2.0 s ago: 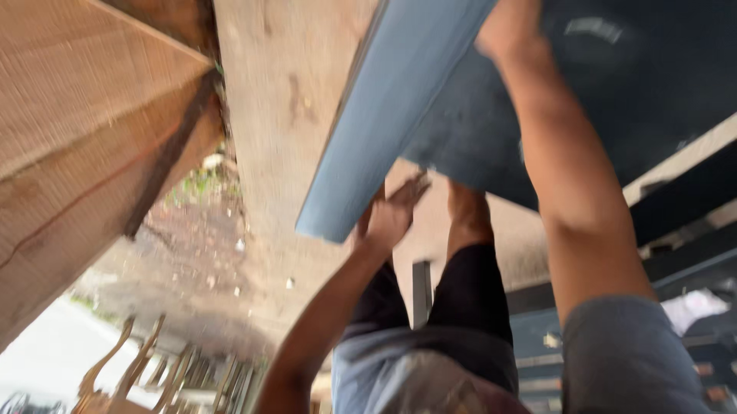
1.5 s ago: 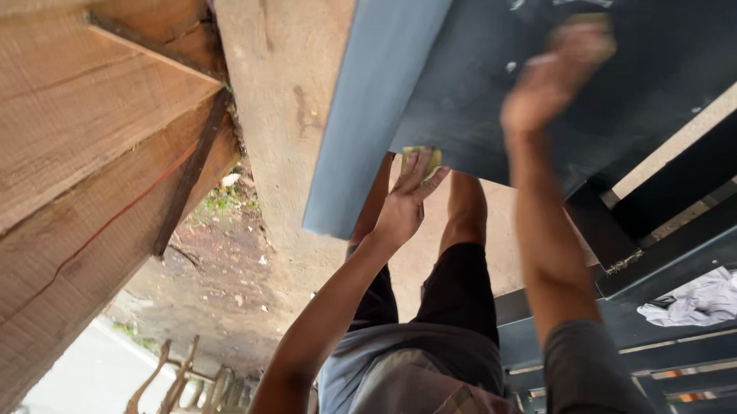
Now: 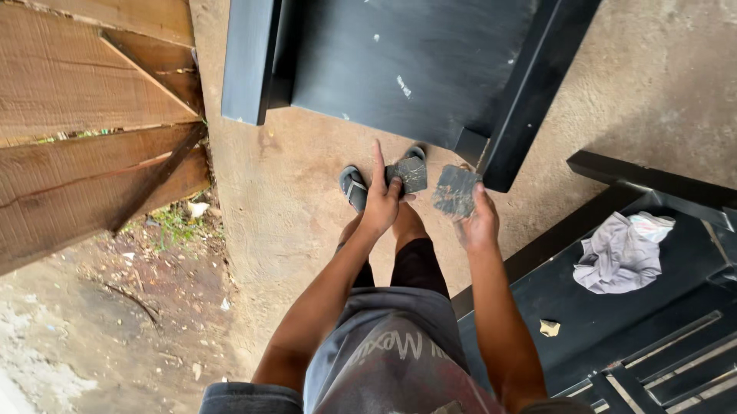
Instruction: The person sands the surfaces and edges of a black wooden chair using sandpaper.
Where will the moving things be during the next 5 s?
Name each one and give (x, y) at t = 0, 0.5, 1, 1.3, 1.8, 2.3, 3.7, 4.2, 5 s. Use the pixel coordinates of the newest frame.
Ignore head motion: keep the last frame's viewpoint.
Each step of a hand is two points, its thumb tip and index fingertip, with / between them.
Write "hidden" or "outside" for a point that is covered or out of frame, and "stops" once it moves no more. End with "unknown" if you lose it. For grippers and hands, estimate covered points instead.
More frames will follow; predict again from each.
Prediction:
folded gray and yellow sandpaper piece: (407, 176) (410, 162) (417, 151) (421, 145) (481, 136) (475, 138) (464, 113) (491, 124) (468, 115)
worn gray sandpaper square: (456, 191) (444, 186) (424, 180) (450, 151) (594, 30) (588, 41) hidden hidden (582, 50)
left hand: (398, 180)/(382, 146) (399, 169)/(401, 147) (410, 172)/(424, 158) (422, 155)/(430, 141) (483, 154)/(489, 133) (480, 147)/(489, 128) (465, 134)/(470, 115) (494, 145)/(496, 124) (467, 118)/(479, 109)
right hand: (483, 185)/(466, 175) (469, 178)/(457, 174) (444, 162)/(436, 156) (472, 149)/(465, 140) (588, 40)/(607, 20) (576, 36)/(584, 27) (568, 46)/(577, 26) (584, 52)/(579, 50) (567, 65)/(585, 36)

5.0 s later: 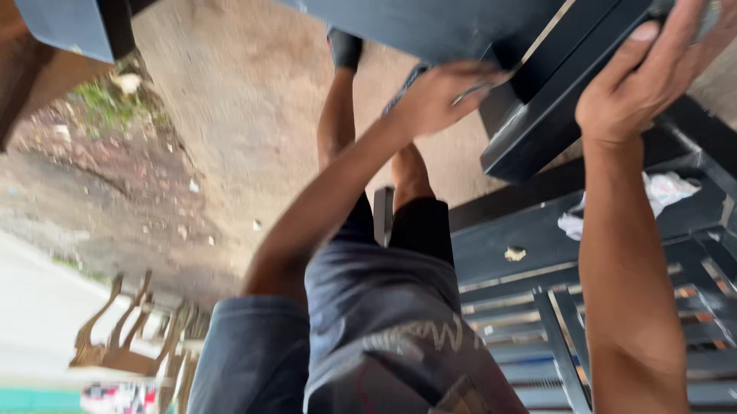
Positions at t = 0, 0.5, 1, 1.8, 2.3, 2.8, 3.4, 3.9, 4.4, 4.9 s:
folded gray and yellow sandpaper piece: (484, 87) (519, 70) (529, 64) (538, 31) (533, 53) (528, 75) (508, 58) (480, 6) (493, 8) (524, 40)
worn gray sandpaper square: (685, 12) (695, 30) (709, 32) (722, 32) (704, 47) (715, 42) (732, 25) outside outside outside
left hand: (482, 93)/(501, 78) (510, 88)/(523, 85) (531, 66)/(530, 65) (536, 70)/(536, 58) (531, 57)/(525, 57) (506, 78)/(510, 85) (513, 46)/(506, 44) (485, 39)/(491, 14) (490, 29)/(492, 28) (538, 59)/(538, 69)
right hand: (651, 31)/outside (660, 58)/(712, 18) (676, 57)/outside (675, 60)/outside (661, 72)/(730, 33) (678, 66)/outside (693, 41)/outside (718, 4)/outside outside outside

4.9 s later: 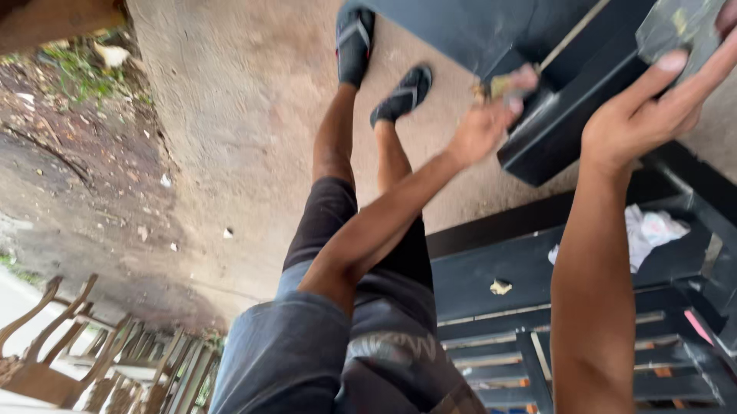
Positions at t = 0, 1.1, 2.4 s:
folded gray and yellow sandpaper piece: (504, 86) (485, 79) (345, 117)
worn gray sandpaper square: (679, 30) (716, 21) (347, 127)
left hand: (515, 106)/(516, 114) (482, 95)/(485, 83) (331, 109)/(348, 106)
right hand: (676, 61)/outside (703, 64)/outside (384, 147)/(374, 124)

